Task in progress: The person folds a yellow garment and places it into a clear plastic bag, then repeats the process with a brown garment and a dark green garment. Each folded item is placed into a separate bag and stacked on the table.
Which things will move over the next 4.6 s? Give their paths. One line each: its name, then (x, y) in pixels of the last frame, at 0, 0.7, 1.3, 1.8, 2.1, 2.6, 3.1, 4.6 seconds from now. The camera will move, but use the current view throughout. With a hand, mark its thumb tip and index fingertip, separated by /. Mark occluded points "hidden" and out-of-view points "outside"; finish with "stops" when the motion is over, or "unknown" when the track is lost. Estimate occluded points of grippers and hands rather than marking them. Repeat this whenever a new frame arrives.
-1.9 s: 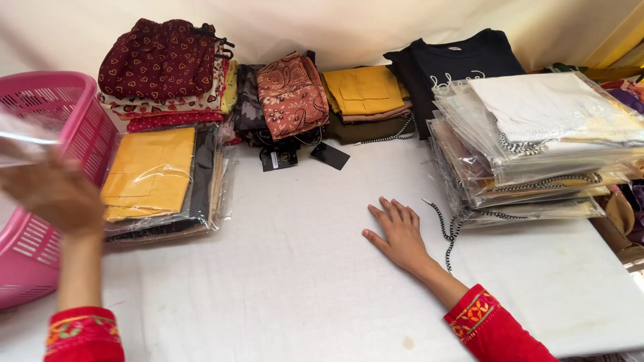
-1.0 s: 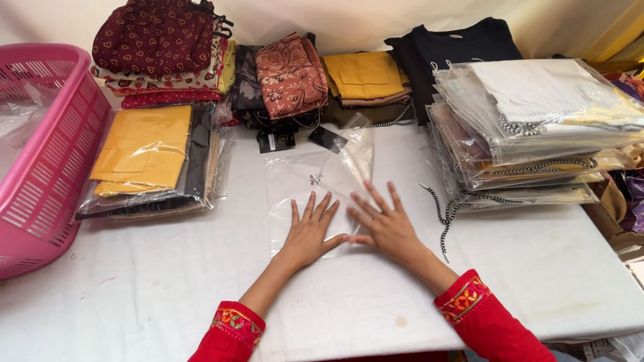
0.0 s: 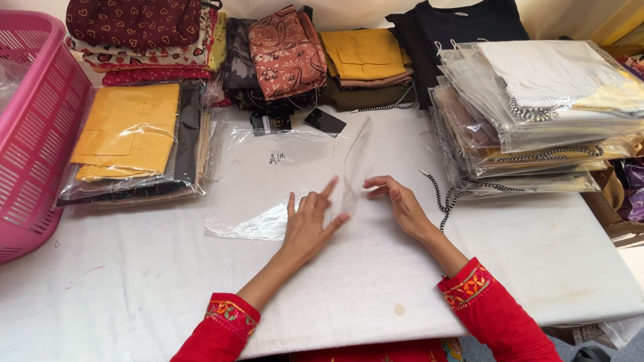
clear plastic bag with handwritten marking: (284, 183) (293, 193) (307, 159) (304, 176) (304, 191) (308, 206) (292, 206) (285, 214)
left hand: (347, 214)/(334, 178) (348, 228)/(345, 211) (262, 172)/(210, 167) (296, 209)/(268, 157) (329, 218)/(317, 171) (337, 234)/(337, 193) (351, 224)/(339, 178) (364, 237)/(360, 201)
right hand: (395, 191)/(368, 186) (359, 219)/(355, 204) (383, 221)/(378, 220) (366, 210)/(359, 207) (373, 220)/(362, 196) (367, 216)/(366, 192) (358, 234)/(351, 199) (343, 77)/(349, 70)

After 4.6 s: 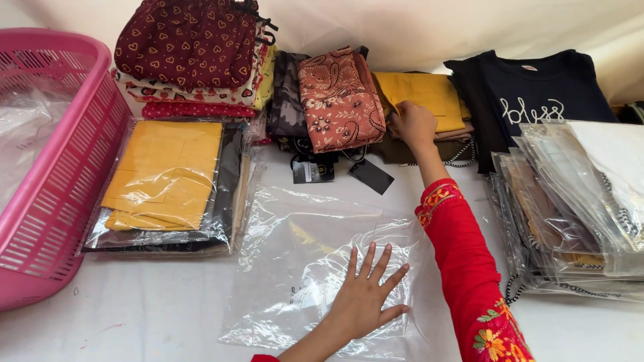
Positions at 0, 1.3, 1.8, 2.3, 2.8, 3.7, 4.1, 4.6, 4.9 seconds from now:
clear plastic bag with handwritten marking: (322, 271) (320, 276) (323, 273) (322, 272) (325, 277) (343, 286) stops
yellow garment with striped drawstring: (421, 101) (419, 97) (421, 97) (418, 98) (457, 76) (447, 289) (442, 313) (422, 317) (426, 303)
left hand: (409, 310)/(407, 266) (409, 311)/(407, 268) (410, 311)/(408, 266) (411, 309)/(411, 266) (415, 312)/(414, 268) (417, 325)/(393, 242) (390, 306)/(400, 296) outside (366, 270)/(362, 275)
right hand: (392, 114)/(399, 107) (408, 110)/(416, 101) (406, 111)/(412, 99) (425, 116)/(428, 107) (463, 87)/(465, 82) (454, 243)/(451, 232) (441, 279)/(435, 257) (435, 271)/(429, 252) (439, 263)/(436, 240)

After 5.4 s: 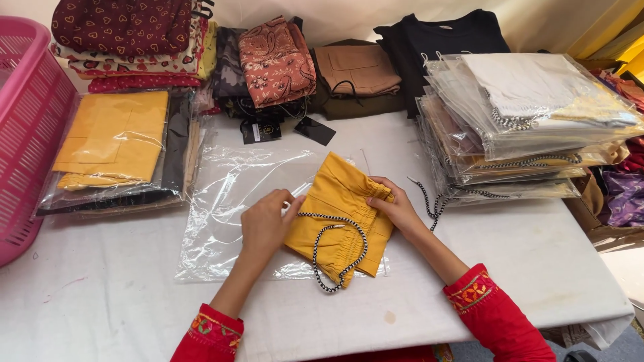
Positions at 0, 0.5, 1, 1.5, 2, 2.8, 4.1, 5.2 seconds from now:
clear plastic bag with handwritten marking: (277, 211) (277, 211) (277, 211) (277, 211) (276, 212) (265, 217) (260, 204) (263, 178)
yellow garment with striped drawstring: (342, 219) (343, 239) (346, 215) (336, 219) (365, 192) (372, 188) (347, 217) (333, 185)
left hand: (306, 201)/(292, 207) (321, 230)/(308, 200) (298, 197)/(280, 189) (322, 213)/(295, 194) (325, 209)/(314, 185) (299, 199)/(306, 177) (318, 213)/(325, 190) (295, 188)/(286, 161)
right hand: (367, 200)/(366, 181) (363, 219)/(358, 212) (374, 198)/(378, 176) (352, 215)/(357, 185) (369, 200)/(381, 168) (380, 202)/(386, 167) (367, 224)/(346, 227) (314, 227)/(305, 201)

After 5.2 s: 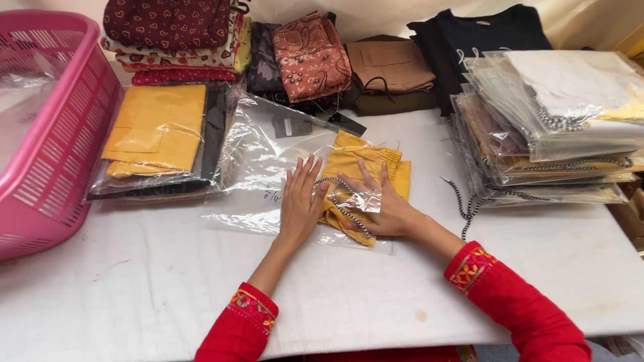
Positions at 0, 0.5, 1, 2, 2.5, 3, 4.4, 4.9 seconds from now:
clear plastic bag with handwritten marking: (297, 176) (302, 179) (313, 184) (321, 195) (330, 200) (346, 210) (340, 211) (338, 216)
yellow garment with striped drawstring: (364, 184) (359, 183) (323, 181) (291, 183) (301, 186) (316, 186) (304, 189) (303, 192)
left hand: (327, 186)/(317, 159) (323, 181)/(319, 157) (352, 207)/(341, 172) (371, 232)/(362, 189) (369, 232)/(372, 192) (369, 237)/(366, 206) (355, 228)/(343, 194) (382, 257)/(395, 240)
right hand: (345, 226)/(336, 199) (339, 218)/(328, 205) (329, 209)/(315, 175) (327, 229)/(309, 199) (341, 244)/(332, 200) (333, 241)/(315, 218) (385, 238)/(375, 206) (363, 188)/(352, 174)

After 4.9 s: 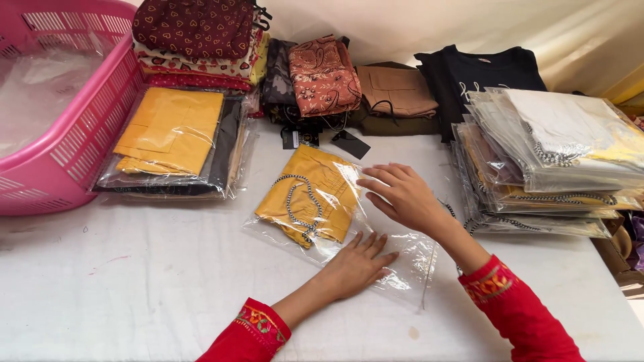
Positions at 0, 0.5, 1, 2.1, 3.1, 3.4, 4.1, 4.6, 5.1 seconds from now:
clear plastic bag with handwritten marking: (342, 221) (341, 214) (325, 207) (327, 213) (327, 214) (329, 215) (348, 222) stops
yellow garment with striped drawstring: (310, 195) (323, 195) (327, 207) (330, 208) (330, 209) (331, 210) (352, 221) stops
left hand: (381, 265)/(395, 250) (393, 300)/(402, 280) (265, 221)/(288, 203) (325, 240)/(317, 209) (298, 220)/(295, 201) (283, 220)/(236, 181) (284, 242)/(294, 239) (301, 228)/(274, 192) (291, 230)/(265, 215)
right hand: (370, 196)/(360, 182) (378, 222)/(369, 195) (392, 208)/(389, 214) (385, 203)/(387, 205) (360, 190)/(363, 165) (366, 185)/(368, 162) (421, 192)/(403, 190) (396, 193)/(398, 178) (393, 206)/(400, 209)

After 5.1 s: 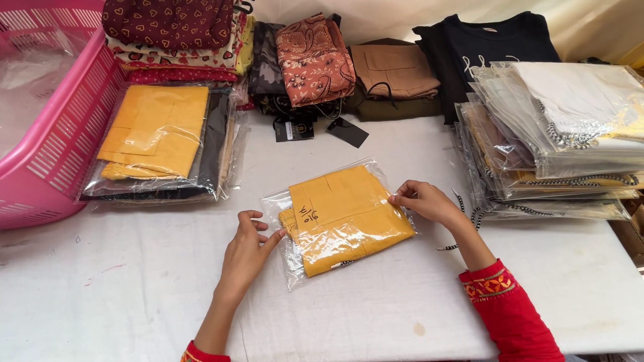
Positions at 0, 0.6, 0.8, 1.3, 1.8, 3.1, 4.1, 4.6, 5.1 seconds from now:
clear plastic bag with handwritten marking: (342, 221) (355, 215) (354, 214) (220, 145) (177, 145) (169, 142) (149, 138) stops
yellow garment with striped drawstring: (346, 219) (359, 214) (357, 213) (224, 145) (177, 143) (166, 136) (149, 133) stops
clear plastic bag: hidden hidden hidden hidden hidden hidden (37, 78) (46, 60) hidden
left hand: (285, 231)/(258, 217) (300, 233)/(275, 214) (296, 231)/(264, 212) (180, 210)/(123, 201) (172, 201)/(148, 194) (155, 206)/(144, 201) (59, 82)/(6, 84) (32, 81)/(32, 83) unknown
right hand: (391, 200)/(399, 202) (394, 194)/(401, 184) (397, 190)/(401, 183) (269, 102)/(269, 88) (206, 128)/(213, 111) (169, 126)/(172, 93) (299, 220)/(296, 192) (298, 224)/(295, 196) (298, 225)/(294, 197)

